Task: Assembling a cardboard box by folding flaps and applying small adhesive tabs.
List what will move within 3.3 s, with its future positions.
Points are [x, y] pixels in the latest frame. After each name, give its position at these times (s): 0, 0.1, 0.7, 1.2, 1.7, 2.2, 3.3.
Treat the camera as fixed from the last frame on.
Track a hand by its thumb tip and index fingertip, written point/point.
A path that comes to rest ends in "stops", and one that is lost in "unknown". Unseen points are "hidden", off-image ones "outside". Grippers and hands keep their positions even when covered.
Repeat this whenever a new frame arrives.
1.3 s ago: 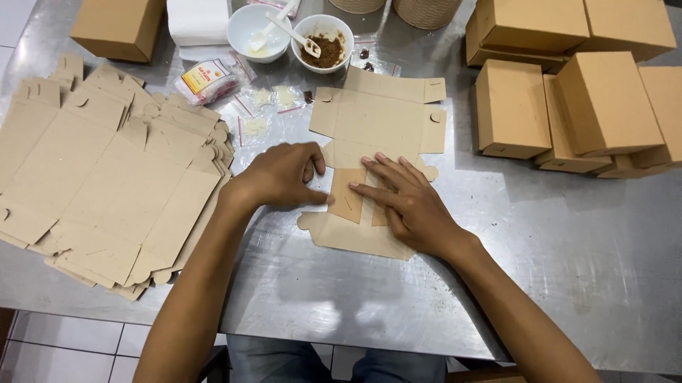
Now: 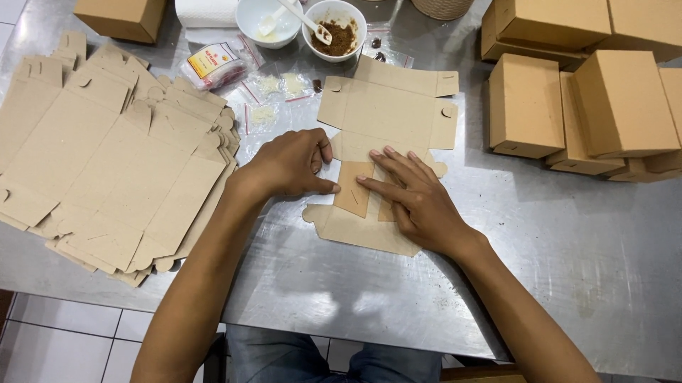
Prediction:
left hand: [328, 189]/[326, 165] [327, 192]/[326, 165] [325, 202]/[326, 174] [329, 185]/[327, 169] [336, 172]/[332, 161] [335, 163]/[331, 156] [330, 208]/[355, 156]
right hand: [393, 192]/[359, 182] [394, 192]/[360, 182] [394, 192]/[360, 182] [393, 193]/[361, 182] [392, 193]/[360, 182] [394, 191]/[359, 181] [415, 197]/[396, 184]

